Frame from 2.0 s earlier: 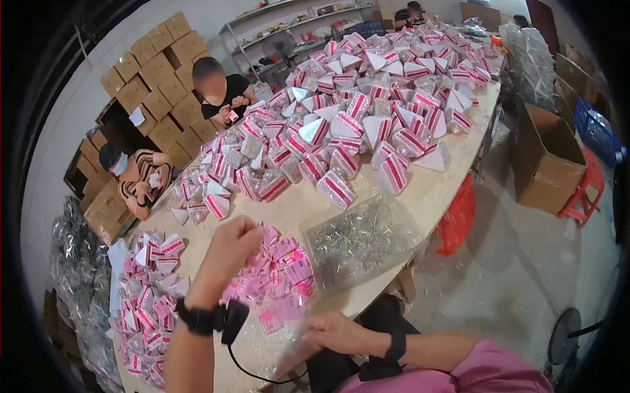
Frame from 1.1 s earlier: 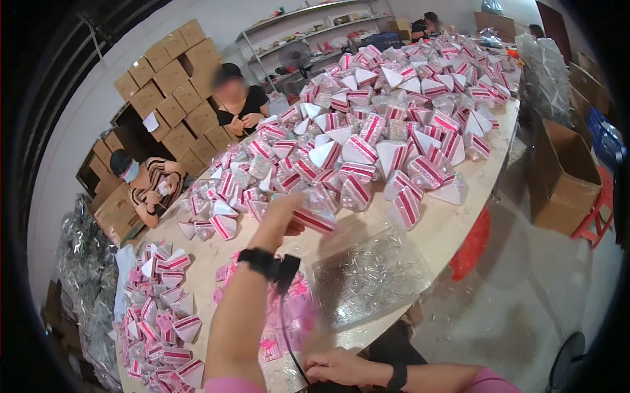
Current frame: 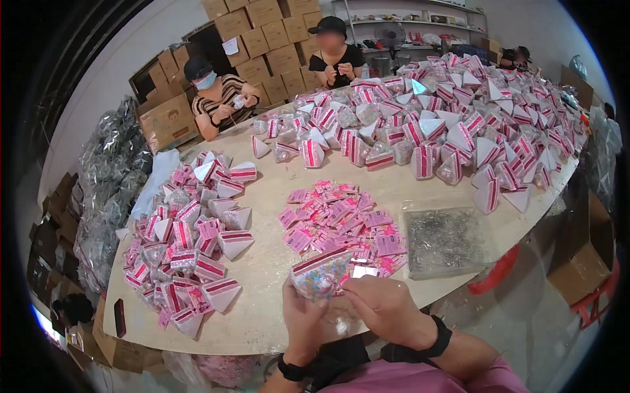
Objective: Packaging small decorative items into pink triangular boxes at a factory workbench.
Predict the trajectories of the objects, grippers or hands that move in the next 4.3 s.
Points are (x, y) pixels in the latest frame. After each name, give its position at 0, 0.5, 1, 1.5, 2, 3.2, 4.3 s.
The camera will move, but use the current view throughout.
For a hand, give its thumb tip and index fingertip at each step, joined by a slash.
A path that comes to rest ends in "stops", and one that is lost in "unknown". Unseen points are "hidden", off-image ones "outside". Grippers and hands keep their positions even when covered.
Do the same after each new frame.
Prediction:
left hand: (326, 299)/(305, 271) (328, 303)/(297, 272) (333, 304)/(288, 275) (337, 303)/(290, 280) (337, 303)/(292, 280) (343, 287)/(325, 272) (330, 292)/(329, 264)
right hand: (351, 299)/(347, 287) (345, 299)/(341, 290) (350, 300)/(346, 290) (353, 298)/(349, 288) (348, 296)/(351, 287) (450, 247)/(452, 240) (452, 227)/(454, 230)

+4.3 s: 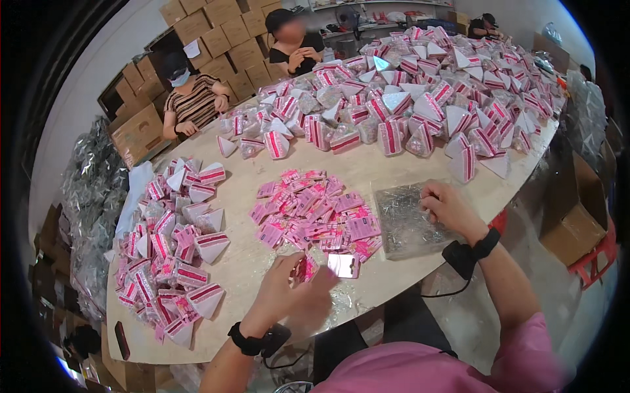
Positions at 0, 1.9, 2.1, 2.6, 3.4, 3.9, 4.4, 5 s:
pink paper hang tag: (303, 268) (350, 290) (348, 305) (356, 311) hidden hidden hidden (404, 303)
left hand: (308, 284)/(302, 255) (332, 292)/(317, 267) (328, 279)/(321, 279) (325, 298)/(328, 268) (327, 297)/(324, 299) (331, 288)/(326, 300) (403, 192)/(392, 194) (476, 150)/(461, 144)
right hand: (427, 202)/(430, 204) (336, 265)/(336, 264) (333, 267)/(331, 271) (327, 286)/(329, 293) (327, 306)/(325, 289) (342, 302)/(344, 294) (385, 283)/(380, 284) (395, 280)/(392, 286)

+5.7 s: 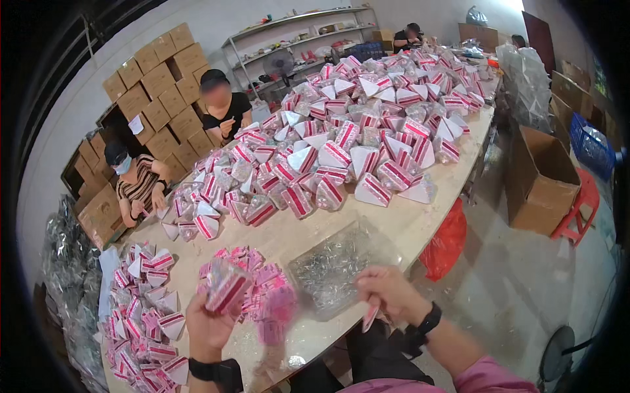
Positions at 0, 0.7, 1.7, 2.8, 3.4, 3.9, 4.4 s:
pink-striped triangular cake-slice box: (226, 287) (250, 334) (243, 343) (243, 340) (244, 345) (253, 346) (253, 346)
left hand: (204, 289)/(221, 278) (253, 354)/(235, 328) (245, 358)/(237, 331) (252, 355)/(223, 336) (245, 359)/(223, 344) (245, 355)/(236, 340) (236, 349)/(243, 339)
right hand: (360, 283)/(356, 284) (275, 355)/(266, 345) (257, 362)/(252, 356) (266, 358)/(260, 351) (267, 360)/(267, 356) (265, 360)/(267, 355) (266, 354)/(266, 351)

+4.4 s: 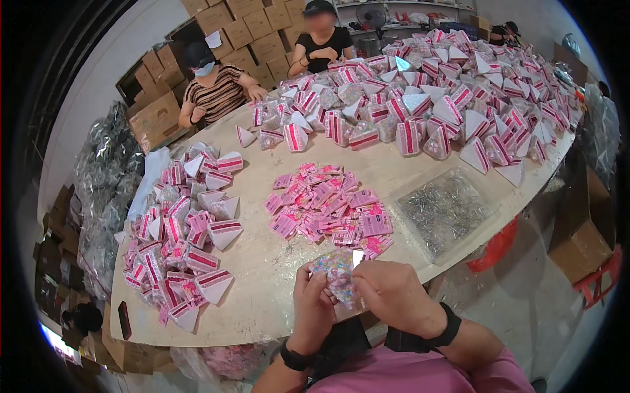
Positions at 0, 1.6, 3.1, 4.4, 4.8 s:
pink-striped triangular cake-slice box: (335, 273) (326, 274) (321, 273) (304, 275) (305, 277)
left hand: (319, 272)/(324, 262) (333, 281)/(301, 265) (336, 280)/(300, 264) (322, 287)/(286, 275) (323, 291)/(284, 275)
right hand: (359, 283)/(359, 279) (355, 284)/(361, 282) (355, 275)/(359, 273) (339, 282)/(342, 279) (337, 277)/(335, 278)

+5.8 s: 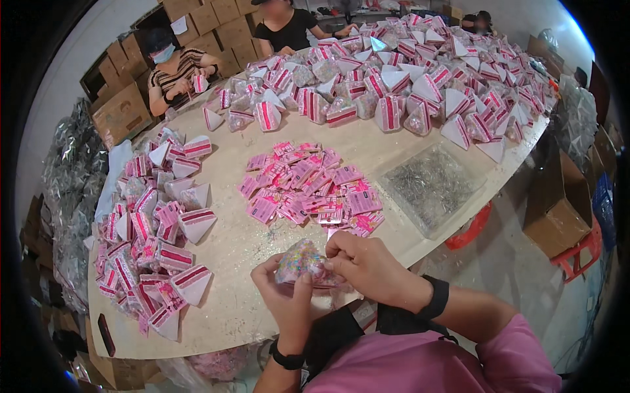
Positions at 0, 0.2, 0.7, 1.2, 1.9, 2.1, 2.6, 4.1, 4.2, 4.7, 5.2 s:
pink-striped triangular cake-slice box: (303, 265) (308, 267) (309, 265) (309, 265) (305, 261) (302, 261) (298, 260) (296, 256) (296, 258) (289, 257) (279, 260)
pink paper hang tag: hidden hidden hidden (359, 296) (385, 283) (389, 285) (389, 287) hidden (391, 254) (371, 269) (349, 285)
left hand: (306, 275)/(277, 261) (306, 275)/(281, 261) (311, 274)/(282, 259) (300, 269)/(282, 261) (304, 273)/(280, 257) (305, 271)/(275, 255) (306, 273)/(272, 256) (318, 272)/(279, 256) (310, 272)/(275, 255) (312, 274)/(273, 258) (293, 271)/(258, 255)
right hand: (328, 262)/(331, 255) (334, 265)/(336, 255) (339, 263)/(339, 256) (336, 260)/(333, 249) (339, 258)/(332, 261) (337, 263)/(333, 264) (337, 264)/(332, 266) (333, 263)/(335, 255) (329, 271)/(332, 259) (323, 253)/(323, 250) (311, 260)/(311, 256)

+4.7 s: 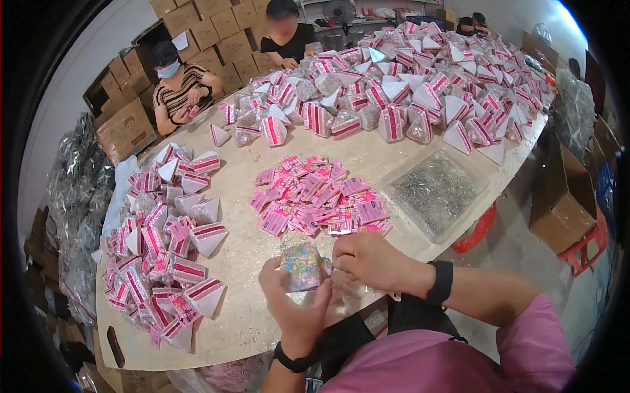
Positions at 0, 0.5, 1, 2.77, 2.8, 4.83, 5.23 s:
pink-striped triangular cake-slice box: (302, 267) (293, 270) (232, 271) hidden hidden hidden hidden
pink paper hang tag: (382, 275) (361, 291) (275, 268) hidden hidden hidden hidden
left hand: (325, 282)/(288, 268) (307, 280)/(272, 266) (216, 259)/(201, 256) (250, 265)/(197, 194) (248, 268)/(195, 197) (135, 359)/(113, 331) (133, 361)/(107, 323)
right hand: (335, 261)/(335, 259) (324, 269)/(324, 265) (332, 266)/(331, 262) outside/(270, 370) unknown

